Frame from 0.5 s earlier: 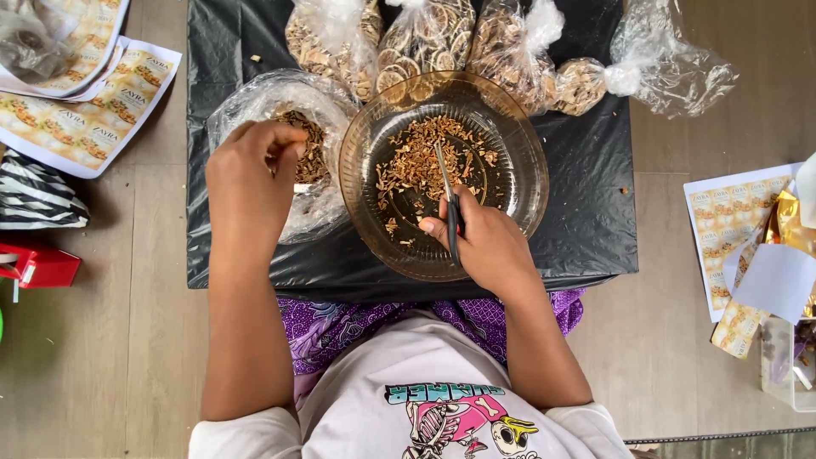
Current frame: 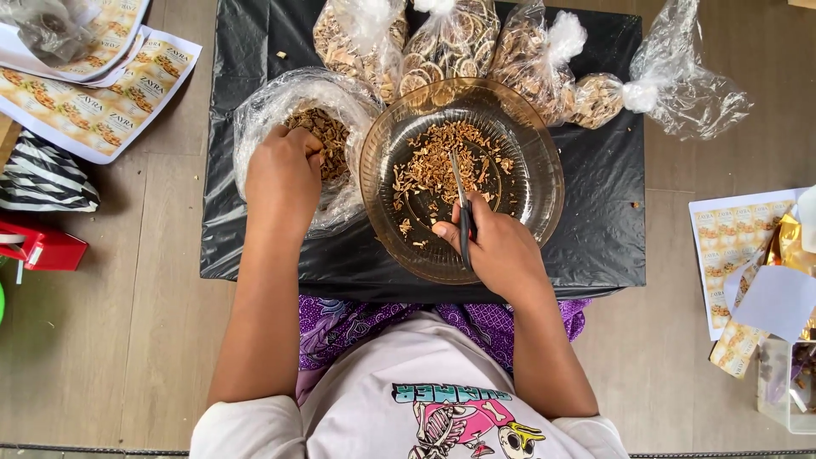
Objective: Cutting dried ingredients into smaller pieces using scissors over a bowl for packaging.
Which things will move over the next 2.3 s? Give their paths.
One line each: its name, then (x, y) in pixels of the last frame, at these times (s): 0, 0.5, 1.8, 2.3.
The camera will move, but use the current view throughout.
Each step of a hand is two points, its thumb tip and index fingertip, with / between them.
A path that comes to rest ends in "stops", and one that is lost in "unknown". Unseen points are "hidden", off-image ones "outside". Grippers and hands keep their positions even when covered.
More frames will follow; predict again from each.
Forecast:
small brown dried ingredient piece: hidden (301, 135) (429, 180) (428, 178)
left hand: (314, 160)/(315, 151) (301, 152)/(303, 126) (447, 186)/(444, 177) (444, 179)/(444, 172)

